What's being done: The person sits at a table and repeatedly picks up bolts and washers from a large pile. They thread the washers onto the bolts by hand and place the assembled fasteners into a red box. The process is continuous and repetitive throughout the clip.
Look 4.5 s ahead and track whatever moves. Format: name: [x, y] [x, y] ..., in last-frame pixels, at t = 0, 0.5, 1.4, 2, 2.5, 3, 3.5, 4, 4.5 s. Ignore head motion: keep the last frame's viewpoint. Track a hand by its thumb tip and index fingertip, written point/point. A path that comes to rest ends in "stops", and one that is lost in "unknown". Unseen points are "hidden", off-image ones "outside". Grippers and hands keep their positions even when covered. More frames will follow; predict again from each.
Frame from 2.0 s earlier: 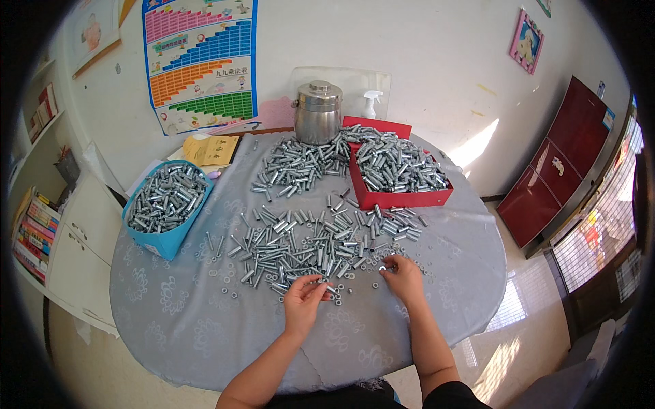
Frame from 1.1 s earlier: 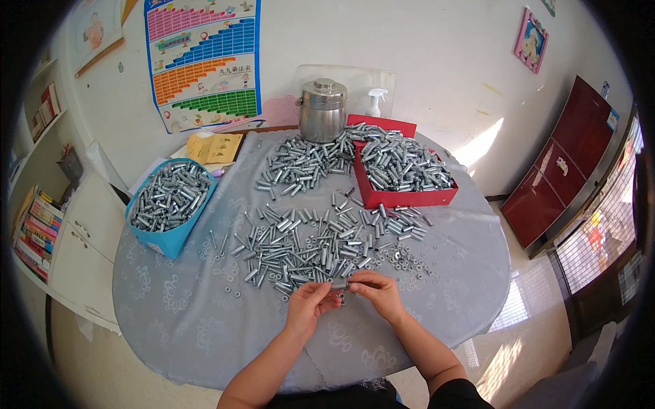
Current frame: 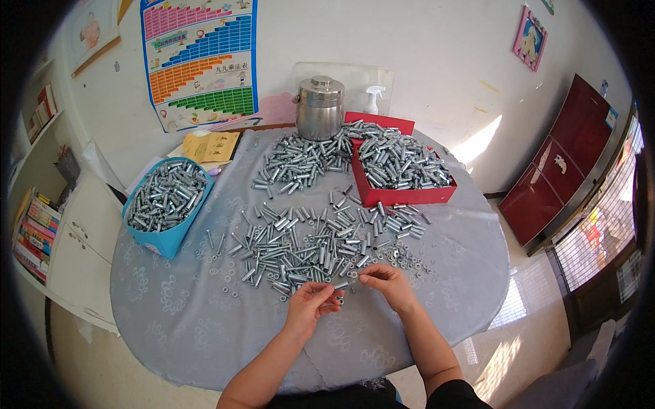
steel expansion bolt with sleeve: [340, 286] [342, 286] [340, 288] [347, 290] [338, 285] [331, 280] [262, 253] [190, 202] hidden
small steel nut: hidden hidden [367, 276] [359, 290] [349, 282] hidden hidden hidden hidden
left hand: [328, 288]/[329, 287] [329, 289]/[331, 288] [328, 288]/[331, 286] [336, 291]/[338, 289] [325, 286]/[329, 285] [319, 283]/[321, 282] [257, 258]/[257, 255] [196, 202]/[190, 191] [331, 267]/[332, 258]
right hand: [363, 278]/[361, 274] [358, 282]/[353, 279] [370, 283]/[369, 273] [359, 285]/[359, 288] [364, 278]/[354, 285] [362, 281]/[353, 288] [365, 272]/[360, 265] [366, 272]/[360, 264] [369, 269]/[368, 261]

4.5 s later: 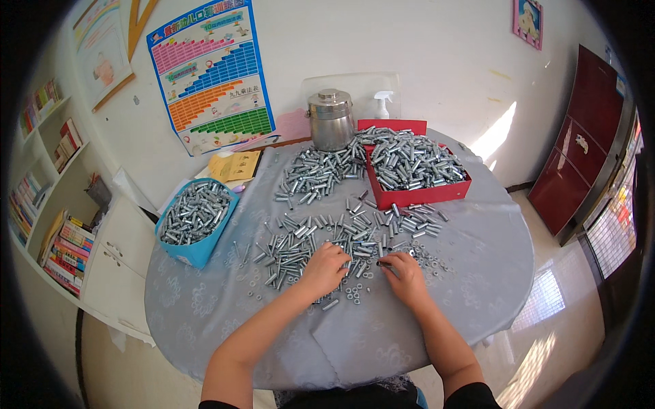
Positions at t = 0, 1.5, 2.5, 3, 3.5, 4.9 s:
small steel washer: hidden hidden [380, 277] [366, 283] hidden hidden
left hand: [348, 270]/[349, 261] [344, 284]/[352, 284] [343, 289]/[349, 286] [344, 291]/[351, 291] stops
right hand: [385, 269]/[383, 261] [365, 288]/[363, 280] [381, 271]/[381, 274] [368, 279]/[361, 280] [390, 263]/[388, 263] [374, 282]/[369, 280]

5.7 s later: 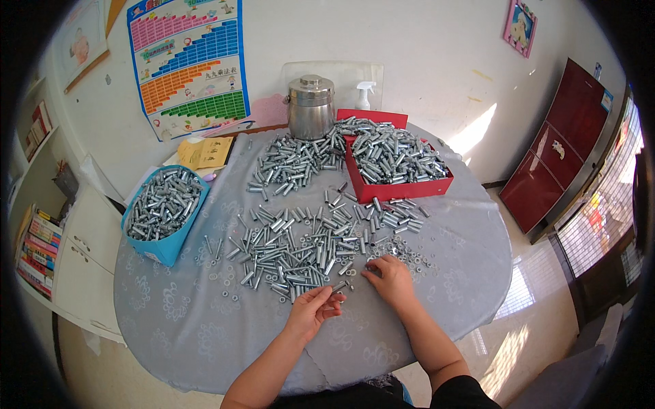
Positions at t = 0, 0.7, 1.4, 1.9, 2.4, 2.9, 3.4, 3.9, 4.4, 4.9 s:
steel sleeve tube: hidden hidden hidden hidden [313, 304] [313, 304] [313, 304] [322, 293] [338, 280] hidden
left hand: [326, 289]/[334, 290] [326, 289]/[335, 290] [323, 288]/[330, 287] [317, 283]/[323, 282] [197, 222]/[200, 221] [293, 291]/[292, 280] [304, 294]/[306, 287] [310, 290]/[308, 285] [321, 296]/[322, 296] [324, 286]/[327, 288]
right hand: [366, 274]/[371, 267] [356, 287]/[353, 279] [361, 272]/[351, 278] [357, 276]/[348, 284] [358, 273]/[352, 277] [365, 267]/[361, 268] [332, 302]/[328, 295] [330, 299]/[326, 290] [338, 289]/[335, 271] [330, 303]/[327, 290]

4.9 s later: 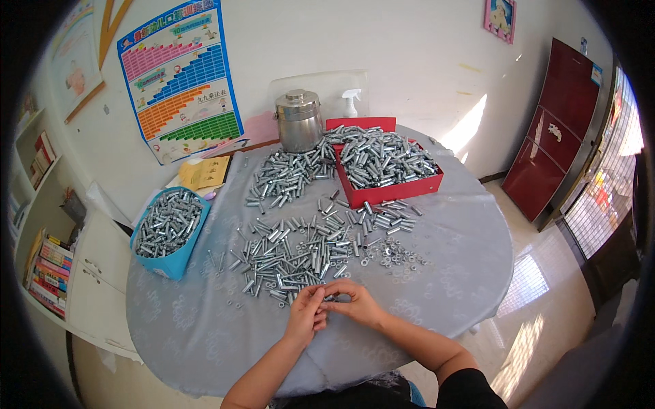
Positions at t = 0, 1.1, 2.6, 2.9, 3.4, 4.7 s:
right hand: [326, 305]/[322, 293] [340, 292]/[334, 287] [353, 279]/[354, 273] [335, 297]/[332, 289] [352, 293]/[349, 285] [336, 291]/[329, 286]

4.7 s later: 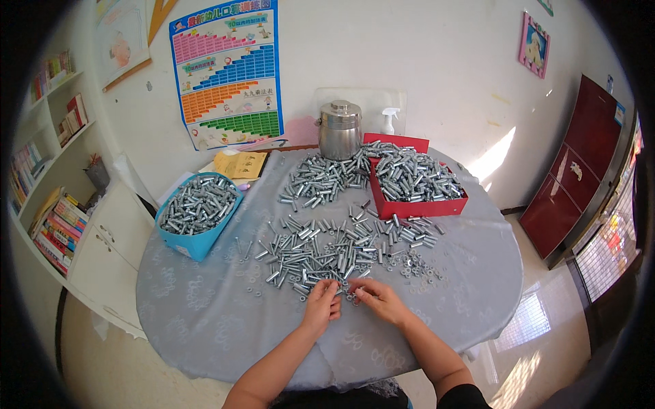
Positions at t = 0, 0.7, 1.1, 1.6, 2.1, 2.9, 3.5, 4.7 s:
steel expansion bolt with sleeve: hidden hidden hidden hidden hidden hidden [318, 271] [339, 286]
left hand: [335, 283]/[338, 286] [203, 205]/[192, 202] [236, 251]/[226, 238] [235, 279]/[228, 268] [271, 290]/[269, 279] [308, 295]/[309, 292] [321, 273]/[325, 270] [340, 288]/[342, 283]
right hand: [357, 292]/[350, 287] [364, 278]/[357, 280] [367, 276]/[368, 272] [369, 275]/[372, 272] [388, 263]/[384, 258] [389, 263]/[383, 260] [350, 290]/[345, 281] [365, 288]/[363, 280]

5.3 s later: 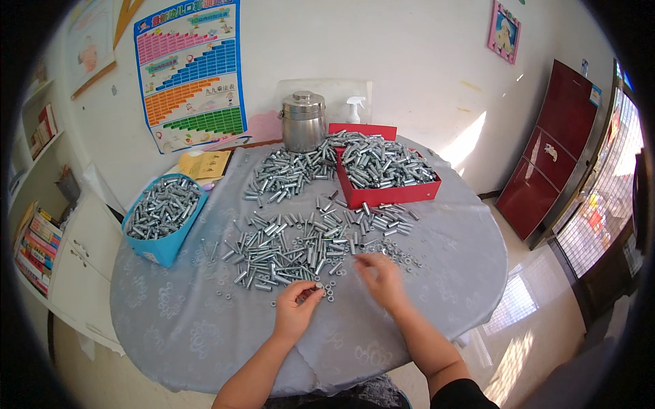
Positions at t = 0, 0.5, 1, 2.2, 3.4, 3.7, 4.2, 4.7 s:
steel expansion bolt with sleeve: [316, 288] [317, 286] [316, 280] [330, 285] [330, 286] [332, 288] [318, 284] [330, 284]
left hand: [321, 293]/[319, 287] [321, 293]/[318, 284] [319, 289]/[316, 278] [318, 291]/[321, 290] [319, 291]/[322, 289] [319, 291]/[324, 290] [308, 285]/[313, 282] [316, 289]/[322, 288]
right hand: [360, 269]/[358, 259] [391, 264]/[388, 257] [389, 266]/[389, 259] [350, 274]/[347, 264] [347, 280]/[344, 271] [347, 277]/[344, 271] [336, 300]/[340, 290] [347, 280]/[344, 269]

